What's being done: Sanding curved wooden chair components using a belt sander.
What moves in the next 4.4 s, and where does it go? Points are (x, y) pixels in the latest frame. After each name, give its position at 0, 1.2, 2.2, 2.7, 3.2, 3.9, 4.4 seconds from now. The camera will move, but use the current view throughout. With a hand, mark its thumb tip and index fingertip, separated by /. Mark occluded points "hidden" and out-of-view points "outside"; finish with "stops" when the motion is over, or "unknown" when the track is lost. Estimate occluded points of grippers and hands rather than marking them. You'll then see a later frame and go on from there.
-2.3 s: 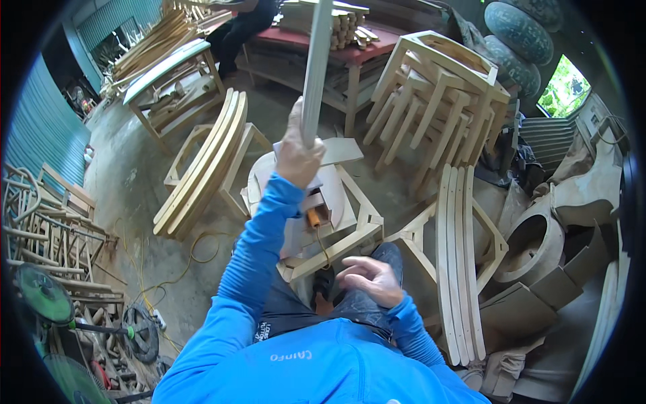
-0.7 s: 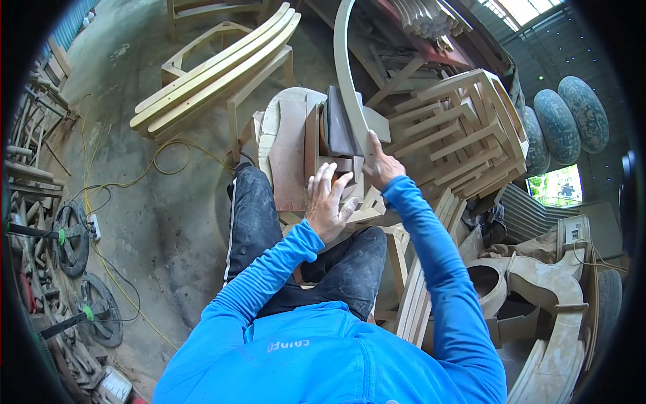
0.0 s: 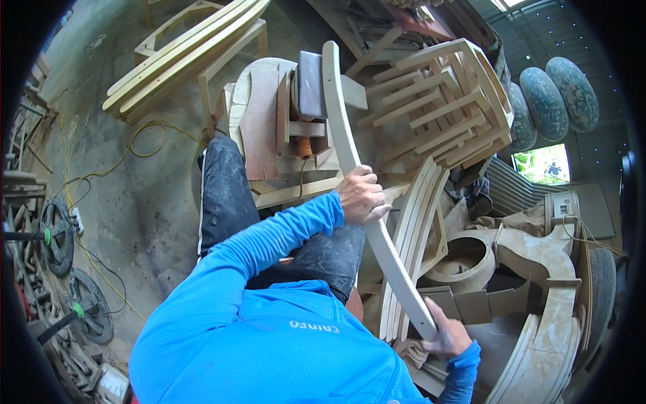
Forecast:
pale curved wooden slat: (359, 192) (325, 72) (369, 138) (361, 130) (356, 128) (343, 128) (323, 135)
left hand: (388, 210)/(375, 204) (335, 55)/(337, 40) (370, 148)/(368, 117) (368, 114)/(360, 103) (363, 118)/(358, 98) (341, 104)/(340, 83) (294, 46)/(310, 57)
right hand: (423, 344)/(429, 301) (346, 186)/(359, 157) (355, 283)/(363, 267) (359, 275)/(374, 256) (355, 268)/(375, 254) (343, 249)/(358, 234) (389, 262)/(397, 250)

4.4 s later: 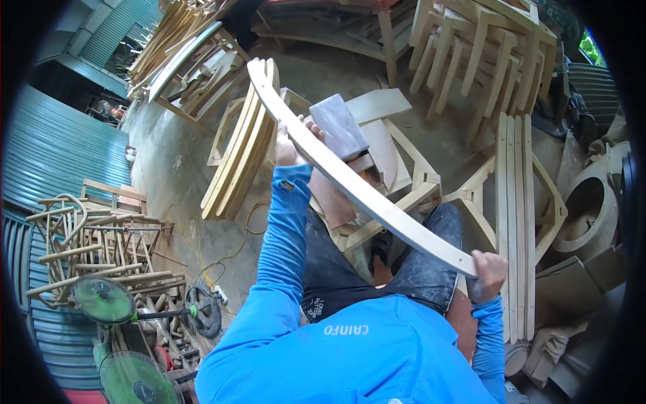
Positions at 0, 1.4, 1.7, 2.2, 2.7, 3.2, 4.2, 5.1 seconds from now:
pale curved wooden slat: (343, 179) (497, 243) (522, 230) (533, 230) (534, 222) (527, 211) (514, 213) (514, 213)
left hand: (283, 122)/(304, 118) (435, 210)/(436, 204) (421, 209)/(422, 200) (420, 221)/(423, 212) (409, 223)/(412, 217) (396, 223)/(398, 217) (228, 190)/(219, 188) (237, 181)/(225, 180)
right hand: (474, 264)/(477, 249) (466, 275)/(479, 256) (493, 280)/(510, 275) (511, 237)/(523, 236) (513, 247)/(532, 228) (512, 243)/(528, 222) (503, 244)/(509, 228) (494, 262)/(497, 251)

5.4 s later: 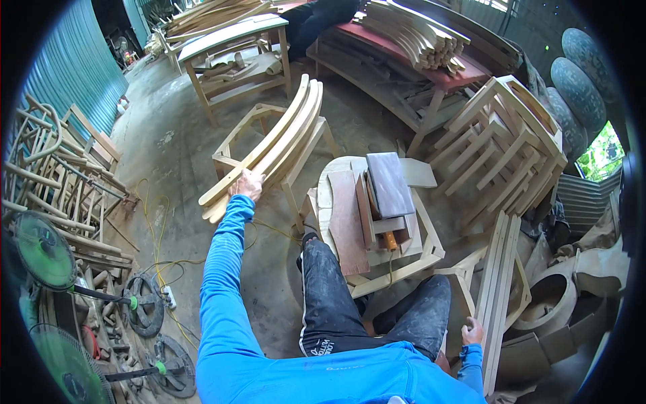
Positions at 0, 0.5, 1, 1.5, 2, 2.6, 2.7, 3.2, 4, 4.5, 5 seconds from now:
yellowish curved wooden slat: (268, 144) (337, 157) (378, 224) (361, 252) (358, 256) (389, 243) (401, 249) (425, 285) (423, 279) (430, 280) (411, 262)
left hand: (265, 176)/(251, 175) (349, 172)/(366, 171) (355, 189)/(378, 187) (313, 231)/(355, 227) (262, 216)/(264, 195) (286, 223)/(333, 202) (303, 219)/(348, 194) (387, 201)/(363, 181) (386, 179)/(376, 158) (391, 198)/(381, 175) (374, 160)/(365, 139)
right hand: (466, 327)/(469, 318) (437, 294)/(465, 260) (452, 312)/(459, 299) (459, 314)/(459, 306) (472, 309)/(476, 303) (470, 315)/(478, 304) (468, 321)/(475, 311) (464, 355)/(470, 335) (447, 338)/(458, 316) (454, 348)/(461, 327) (440, 315)/(444, 293)

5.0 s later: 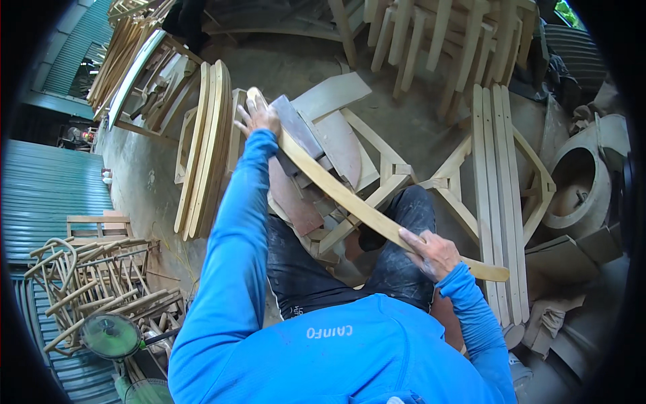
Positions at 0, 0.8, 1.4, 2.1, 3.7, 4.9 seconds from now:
yellowish curved wooden slat: (353, 205) (327, 177) (322, 182) (315, 166) (243, 84) (257, 93)
left hand: (276, 111)/(259, 97) (257, 91)/(244, 82) (280, 114)/(265, 98) (295, 120)/(275, 104) (248, 67)/(234, 60) (264, 79)/(246, 72)
right hand: (413, 257)/(407, 233) (360, 214)/(347, 183) (423, 277)/(417, 248) (402, 264)/(404, 235) (277, 132)/(280, 109) (311, 152)/(310, 129)

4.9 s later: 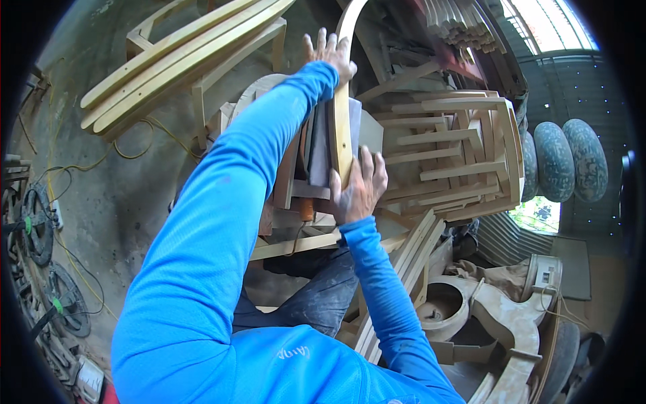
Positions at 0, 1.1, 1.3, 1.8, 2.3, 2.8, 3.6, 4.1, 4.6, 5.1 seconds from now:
yellowish curved wooden slat: (340, 71) (330, 200) (317, 247) (321, 265) (321, 259) (321, 265) (318, 234) (322, 184) (328, 185) (329, 100)
left hand: (348, 64)/(341, 36) (336, 176)/(330, 133) (330, 161)/(327, 121) (329, 133)/(332, 100) (327, 134)/(329, 98) (327, 184)/(326, 147) (323, 185)/(322, 149) (330, 95)/(326, 66) (329, 145)/(326, 108) (339, 64)/(336, 38)
right hand: (333, 176)/(354, 159) (343, 302)/(355, 286) (351, 340)/(352, 334) (358, 352)/(361, 346) (360, 353)/(364, 345) (347, 365)/(359, 348) (344, 346)/(353, 328) (331, 298)/(350, 274) (330, 307)/(347, 286) (317, 221)/(342, 198)

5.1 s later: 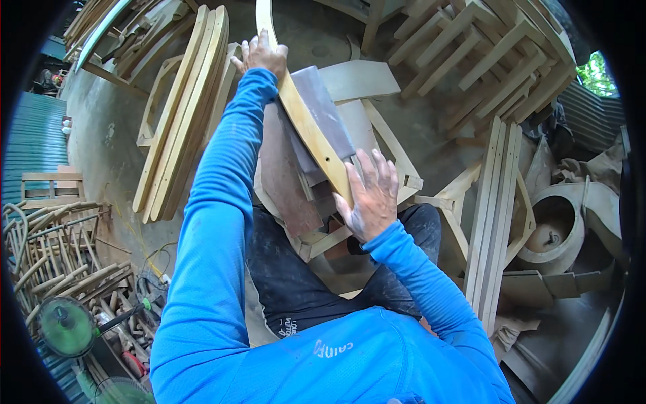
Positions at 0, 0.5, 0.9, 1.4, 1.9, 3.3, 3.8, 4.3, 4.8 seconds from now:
yellowish curved wooden slat: (283, 86) (271, 40) (260, 56) (346, 199) (378, 250) (342, 193) (331, 172) (268, 73) (259, 45)
left hand: (279, 47)/(260, 30) (270, 26)/(259, 23) (267, 42)/(247, 25) (287, 88)/(266, 64) (324, 135)/(301, 107) (284, 86)/(265, 64) (315, 120)/(288, 93) (275, 34)/(276, 30) (269, 34)/(250, 19)
right hand: (340, 199)/(349, 166) (296, 115)/(308, 87) (318, 140)/(328, 109) (431, 288)/(434, 271) (465, 326)/(469, 316) (434, 293)/(438, 268) (418, 301)/(426, 274) (352, 198)/(359, 166) (300, 109)/(310, 82)

